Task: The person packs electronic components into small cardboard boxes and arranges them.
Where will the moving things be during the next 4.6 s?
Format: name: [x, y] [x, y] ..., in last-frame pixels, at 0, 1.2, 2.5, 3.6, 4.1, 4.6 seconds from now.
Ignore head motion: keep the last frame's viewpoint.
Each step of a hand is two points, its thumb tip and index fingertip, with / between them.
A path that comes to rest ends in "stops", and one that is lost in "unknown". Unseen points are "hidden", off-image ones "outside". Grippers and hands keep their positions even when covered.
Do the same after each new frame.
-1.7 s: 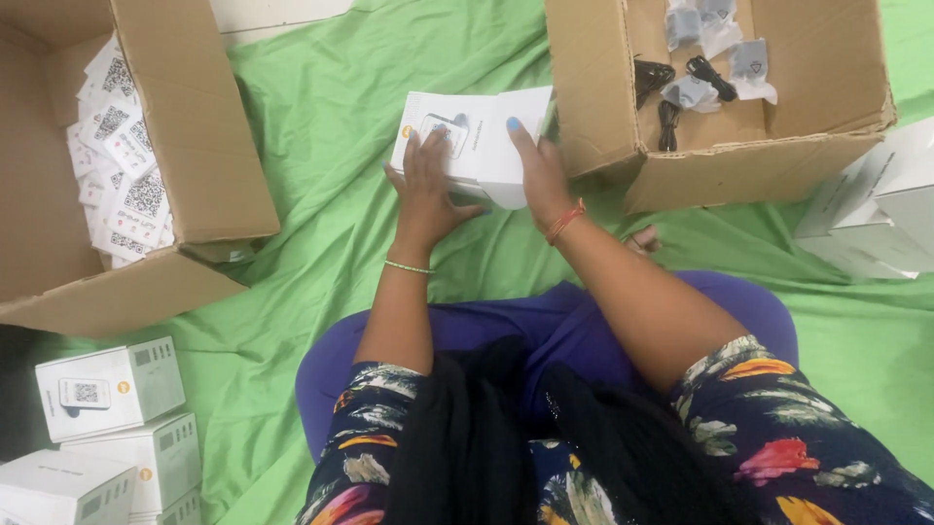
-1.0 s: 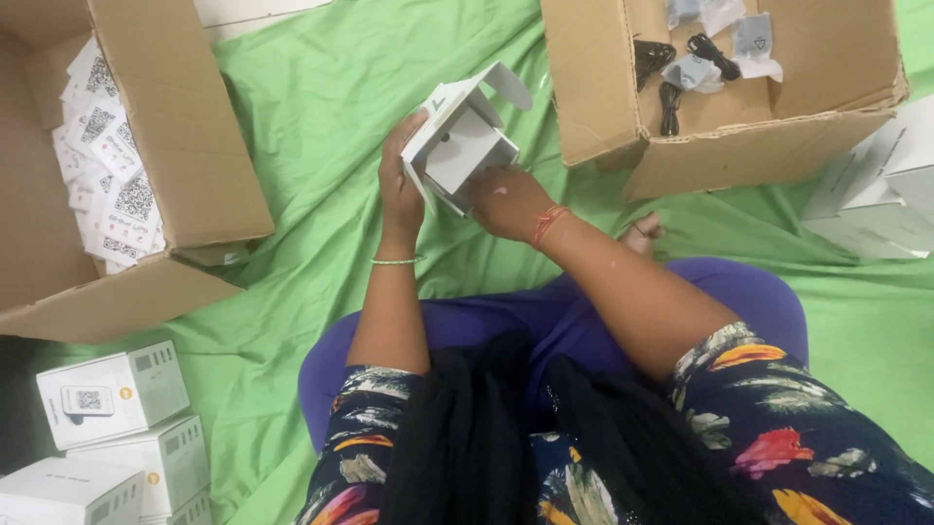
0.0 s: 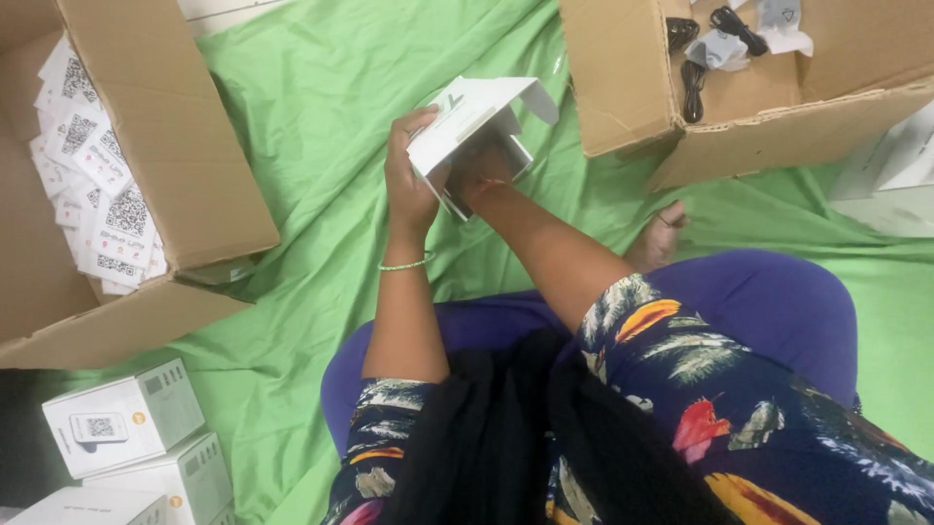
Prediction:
wrapped charger with black cable: hidden [600, 130] [717, 39] stops
left hand: [451, 148]/[432, 118] [463, 209]/[463, 125] [471, 177]/[432, 150] [436, 171]/[398, 137] [431, 166]/[405, 130] [454, 170]/[438, 137]
right hand: [443, 156]/[451, 126] [590, 144]/[570, 101] [492, 157]/[503, 106] [522, 135]/[515, 141] [478, 187]/[470, 179] [465, 185]/[448, 156]

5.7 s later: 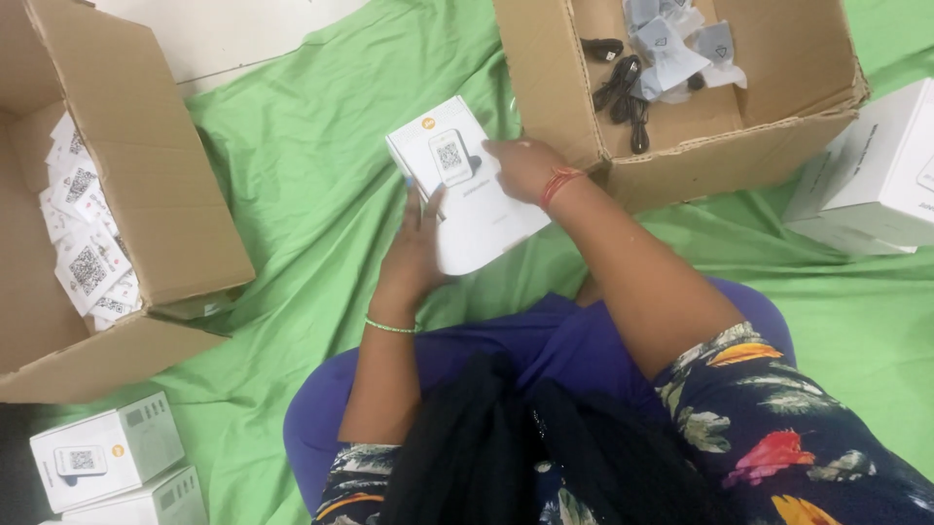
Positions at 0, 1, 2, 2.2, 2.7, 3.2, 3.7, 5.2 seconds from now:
small white product box: [458, 178] [445, 176] [439, 166] [436, 164] [440, 170] [446, 174] [610, 28] hidden
left hand: [455, 268]/[436, 187] [397, 191]/[390, 169] [389, 186]/[382, 163] [388, 186]/[380, 160] [395, 179]/[391, 161] [397, 184]/[388, 176] [561, 99]/[532, 61] [317, 268]/[273, 240]
right hand: [504, 169]/[485, 141] [470, 125]/[485, 159] [487, 182]/[478, 126] [486, 182]/[480, 129] [473, 228]/[436, 150] [463, 143]/[476, 133] [677, 24]/outside [321, 276]/[281, 248]

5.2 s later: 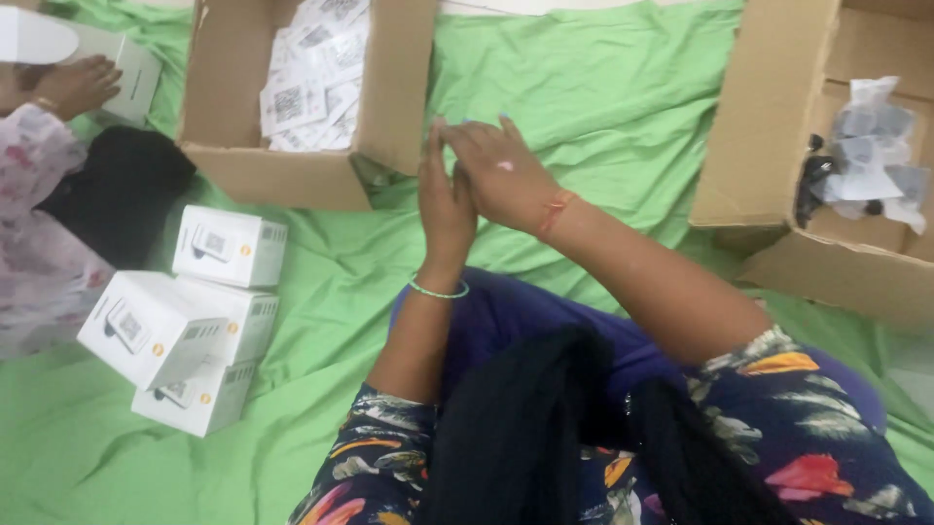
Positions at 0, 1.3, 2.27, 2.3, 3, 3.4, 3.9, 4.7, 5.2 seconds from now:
small white product box: [229, 246] [259, 252] [635, 139] [619, 144] [579, 139] [595, 145] [592, 147] [602, 154] [610, 154]
left hand: [462, 166]/[439, 123] [305, 258]/[268, 259] [598, 173]/[580, 159] [597, 178]/[594, 162] [577, 189]/[584, 148] [582, 211]/[584, 138] [575, 185]/[597, 150] [593, 180]/[581, 126] [587, 164]/[585, 131]
right hand: [467, 173]/[447, 131] [281, 261]/[294, 231] [663, 180]/[722, 154] [656, 180]/[714, 152] [619, 182]/[611, 179] [630, 167]/[631, 189] [645, 167]/[615, 172] [609, 217]/[599, 196] [605, 220]/[590, 198]

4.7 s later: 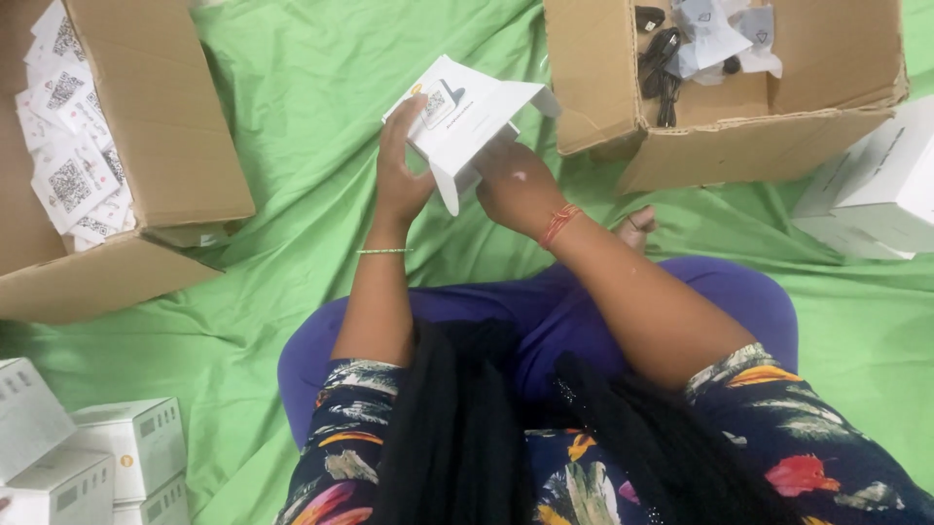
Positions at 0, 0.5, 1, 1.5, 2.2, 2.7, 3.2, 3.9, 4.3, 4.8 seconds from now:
small white product box: [460, 124] [465, 121] [462, 130] [465, 122] [462, 141] [468, 129] [472, 151] [443, 157] stops
wrapped charger with black cable: hidden hidden hidden hidden [557, 77] [625, 24] [663, 74] stops
left hand: [455, 154]/[423, 102] [442, 139]/[429, 106] [444, 147]/[428, 112] [439, 136]/[429, 107] [436, 199]/[453, 146] [627, 35]/outside [484, 168]/[456, 118] [437, 178]/[393, 155] [414, 200]/[413, 140] [446, 182]/[409, 113]
right hand: [489, 185]/[473, 166] [484, 189]/[462, 171] [440, 150]/[443, 126] [440, 151]/[443, 117] [566, 64]/[560, 49] [624, 23]/[598, 18] [519, 73]/[536, 23] [488, 186]/[479, 104] [495, 194]/[472, 106] [494, 94]/[484, 121]

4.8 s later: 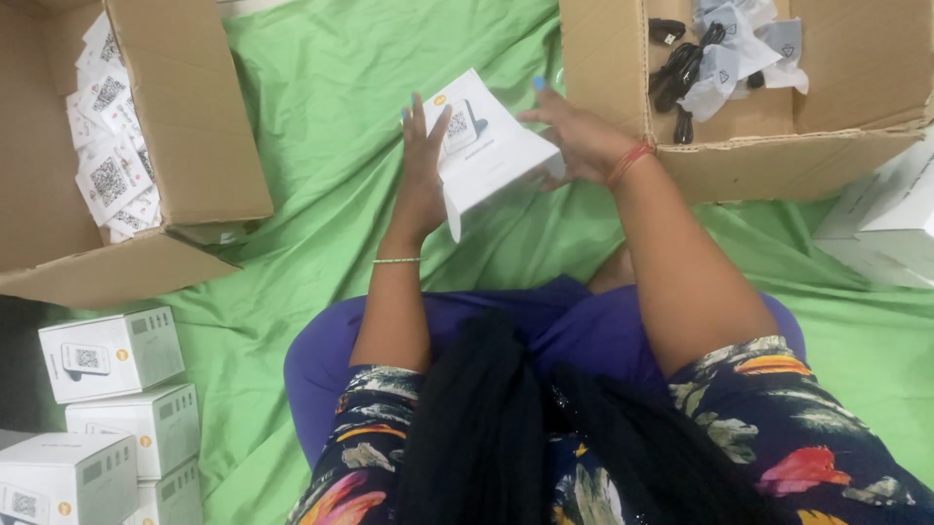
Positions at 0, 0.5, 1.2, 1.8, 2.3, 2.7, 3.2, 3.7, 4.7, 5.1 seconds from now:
small white product box: [479, 149] [470, 147] [484, 137] [493, 140] [493, 140] [489, 143] [481, 161] [476, 122] [490, 131] [484, 109]
left hand: [478, 178]/[449, 110] [445, 148]/[421, 111] [465, 149]/[438, 112] [474, 157]/[447, 119] [470, 155]/[451, 119] [494, 196]/[493, 156] [485, 224]/[436, 148] [430, 156]/[419, 130] [433, 151]/[434, 144] [441, 146]/[424, 114]
right hand: [533, 94]/[517, 122] [502, 222]/[470, 215] [480, 190]/[476, 189] [487, 183]/[482, 175] [485, 184]/[478, 175] [497, 208]/[490, 200] [519, 194]/[540, 138] [520, 122]/[530, 110] [538, 82]/[547, 68] [506, 113]/[505, 80]

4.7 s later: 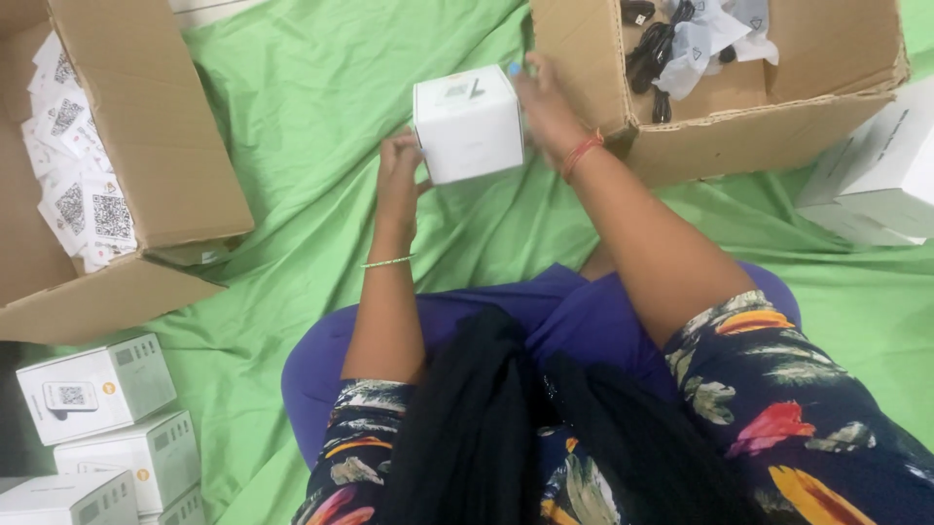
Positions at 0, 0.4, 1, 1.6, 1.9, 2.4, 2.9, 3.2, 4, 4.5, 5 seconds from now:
small white product box: [468, 124] [461, 101] outside outside outside hidden hidden hidden hidden hidden hidden
small white product box: [96, 386] [96, 386] [96, 386] [96, 386] [96, 386] [113, 354] [118, 355] [130, 343] [181, 316] [238, 246] [438, 167]
left hand: [414, 148]/[414, 141] [420, 142]/[402, 111] outside [695, 94]/[709, 33] [454, 149]/[433, 104] [190, 339]/[118, 358] [214, 334]/[154, 382] [168, 352]/[117, 373] [186, 352]/[156, 351] [220, 287]/[187, 262] [415, 164]/[368, 154]
right hand: [515, 71]/[523, 56] [484, 104]/[482, 71] outside [723, 89]/outside [460, 154]/[425, 108] [212, 316]/[151, 282] [201, 338]/[156, 297] [245, 339]/[216, 318] [241, 311]/[234, 288] [388, 189]/[381, 143] [501, 157]/[493, 127]

